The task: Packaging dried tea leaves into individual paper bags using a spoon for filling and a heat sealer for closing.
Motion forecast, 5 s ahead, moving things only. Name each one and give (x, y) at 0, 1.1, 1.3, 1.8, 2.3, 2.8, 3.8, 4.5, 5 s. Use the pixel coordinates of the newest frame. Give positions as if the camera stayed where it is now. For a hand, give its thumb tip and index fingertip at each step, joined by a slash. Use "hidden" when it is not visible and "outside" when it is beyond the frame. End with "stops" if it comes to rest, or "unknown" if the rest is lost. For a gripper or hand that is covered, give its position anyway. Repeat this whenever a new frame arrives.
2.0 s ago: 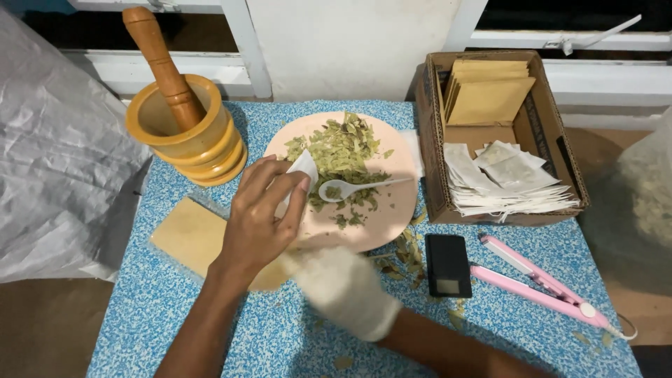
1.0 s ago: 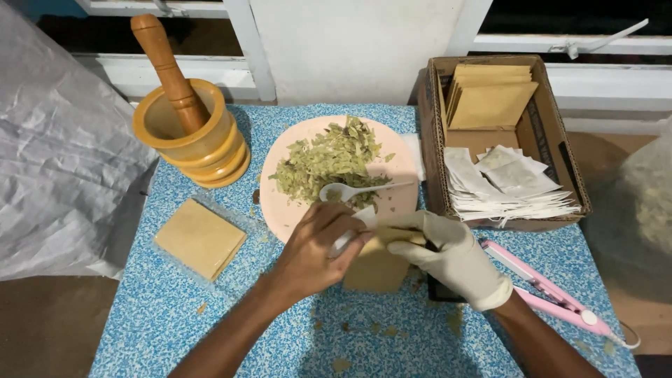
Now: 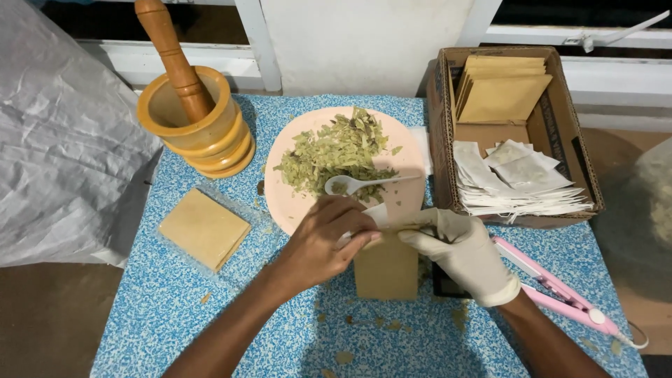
brown paper pouch: (386, 265) (385, 266) (386, 266) (385, 267) (384, 266) (404, 219) (373, 202) (360, 205) (375, 187)
filled white tea bag: (365, 223) (374, 226) (376, 226) (378, 227) (377, 227) (319, 186) (346, 229) (350, 236) (316, 178)
left hand: (374, 234)/(375, 230) (376, 244)/(382, 240) (375, 244)/(380, 241) (374, 245)/(382, 242) (375, 244)/(380, 242) (336, 188)/(336, 185) (373, 216)/(362, 216) (371, 221)/(369, 228) (333, 184)/(331, 181)
right hand: (392, 231)/(394, 219) (397, 238)/(390, 233) (397, 237)/(387, 231) (394, 236)/(381, 229) (393, 242)/(394, 243) (442, 203)/(430, 217) (394, 225)/(393, 215) (384, 220)/(385, 209) (429, 205)/(429, 192)

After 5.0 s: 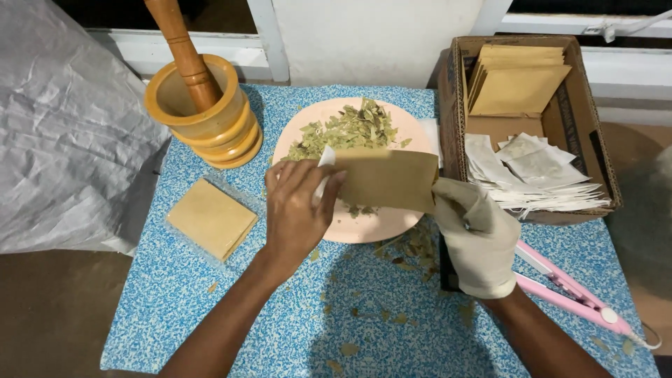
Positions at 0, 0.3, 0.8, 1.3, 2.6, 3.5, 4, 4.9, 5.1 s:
brown paper pouch: (384, 180) (392, 176) (391, 181) (393, 181) (405, 188) (405, 196) (411, 189) (417, 178) (415, 181)
filled white tea bag: (324, 170) (332, 175) (329, 173) (329, 174) (338, 178) (341, 174) (340, 174) (337, 186) (334, 187)
left hand: (341, 176)/(339, 173) (346, 179)/(350, 181) (341, 177)/(348, 179) (342, 178)/(349, 180) (351, 183)/(354, 183) (346, 181)/(352, 180) (351, 186)/(357, 181) (360, 193)/(359, 187) (358, 191)/(357, 186)
right hand: (439, 199)/(439, 185) (427, 194)/(435, 178) (437, 191)/(437, 181) (436, 197)/(450, 189) (447, 195)/(446, 187) (426, 209)/(422, 197) (442, 203)/(436, 185) (460, 207)/(428, 183) (459, 216)/(426, 190)

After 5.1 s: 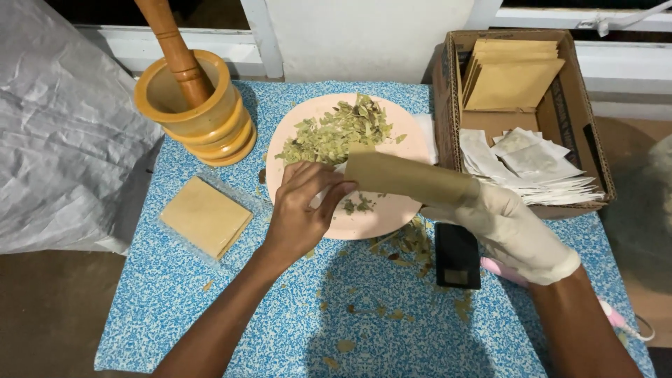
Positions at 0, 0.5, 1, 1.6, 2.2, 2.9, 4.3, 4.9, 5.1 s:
brown paper pouch: (410, 177) (414, 180) (405, 191) (385, 208) (373, 234) (360, 222) (360, 217) stops
filled white tea bag: (329, 185) (330, 183) (335, 173) (326, 165) (392, 194) (381, 192) (427, 207) (419, 212) (419, 212)
left hand: (352, 189)/(351, 183) (352, 188)/(353, 184) (348, 186)/(346, 176) (339, 176)/(335, 164) (397, 282)/(394, 197) (395, 249)/(383, 197) (399, 250)/(374, 185) (402, 247)/(366, 182) (402, 248)/(365, 179)
right hand: (454, 212)/(421, 186) (470, 206)/(424, 188) (457, 215)/(421, 200) (433, 242)/(406, 202) (427, 248)/(359, 217) (421, 240)/(386, 222) (402, 219)/(429, 187) (398, 227)/(416, 189) (399, 228)/(414, 192)

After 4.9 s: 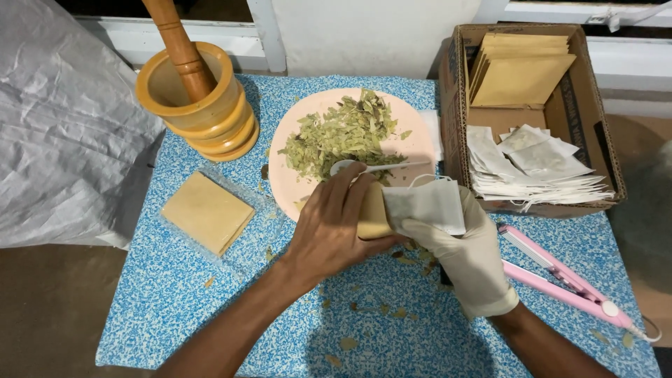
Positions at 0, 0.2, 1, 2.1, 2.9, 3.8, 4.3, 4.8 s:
brown paper pouch: (360, 211) (359, 211) (362, 214) (366, 228) stops
filled white tea bag: (423, 208) (423, 208) (413, 207) (415, 240) (413, 240) (415, 242) (417, 235) (415, 232)
left hand: (406, 243)/(370, 177) (405, 244)/(369, 175) (400, 251)/(371, 176) (395, 266)/(387, 193) (400, 264)/(391, 198) (396, 259)/(391, 202) (399, 258)/(395, 199) (397, 261)/(395, 194)
right hand: (402, 224)/(421, 186) (403, 225)/(418, 188) (404, 227)/(417, 190) (415, 223)/(406, 210) (406, 226)/(408, 200) stops

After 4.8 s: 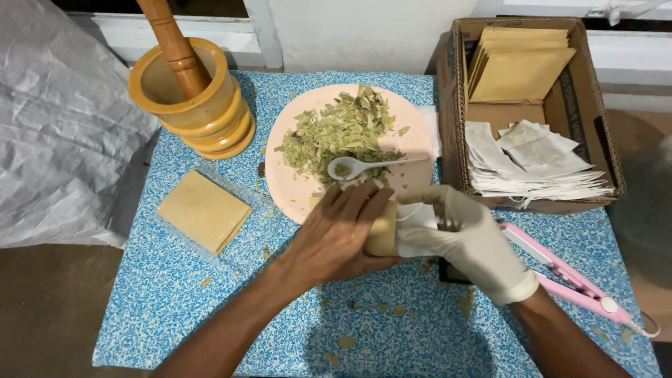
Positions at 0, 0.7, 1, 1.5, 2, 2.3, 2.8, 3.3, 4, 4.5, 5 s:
brown paper pouch: (370, 228) (371, 230) (368, 228) (362, 225) (365, 236) (364, 239) (366, 245) (372, 251) stops
filled white tea bag: (415, 229) (415, 230) (410, 221) (403, 229) (397, 231) hidden hidden hidden hidden hidden hidden
left hand: (396, 258)/(394, 191) (400, 267)/(401, 191) (397, 261)/(395, 190) (396, 265)/(388, 192) (395, 278)/(393, 206) (392, 281)/(396, 205) (387, 288)/(398, 211) (394, 296)/(397, 222) (395, 291)/(405, 219) stops
right hand: (394, 227)/(407, 199) (385, 233)/(392, 202) (391, 238)/(401, 201) (408, 238)/(397, 209) (401, 248)/(391, 244) (396, 254)/(402, 260) (397, 256)/(387, 260) (392, 286)/(397, 270) (392, 280)/(387, 255) (388, 277)/(391, 267) (387, 276)/(376, 235)

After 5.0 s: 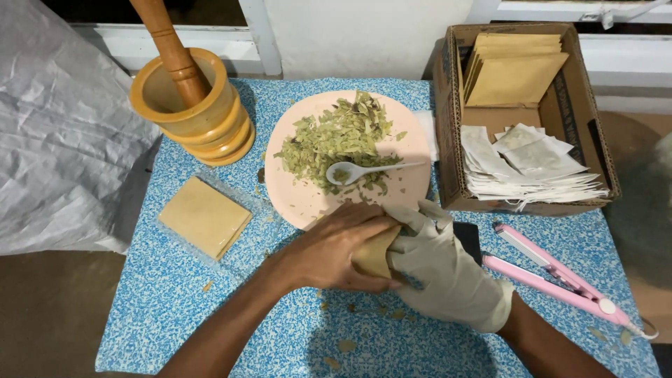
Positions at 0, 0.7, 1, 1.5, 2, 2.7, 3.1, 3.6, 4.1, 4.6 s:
brown paper pouch: (371, 252) (370, 253) (366, 248) (366, 248) (368, 247) (369, 246) (368, 238) (369, 222) (382, 209) (391, 225)
left hand: (394, 294)/(402, 224) (393, 294)/(402, 221) (392, 288)/(400, 219) (391, 287)/(399, 216) (394, 288)/(400, 218) (397, 281)/(402, 217) (402, 270)/(394, 214) (403, 261)/(380, 180) (395, 237)/(377, 166) (384, 207)/(378, 202)
right hand: (386, 281)/(375, 240) (393, 281)/(387, 262) (408, 260)/(388, 263) (414, 253)/(389, 255) (413, 266)/(400, 268) (410, 250)/(390, 250) (427, 234)/(406, 222) (414, 242)/(388, 212) (401, 233)/(391, 219) (399, 211)/(394, 198)

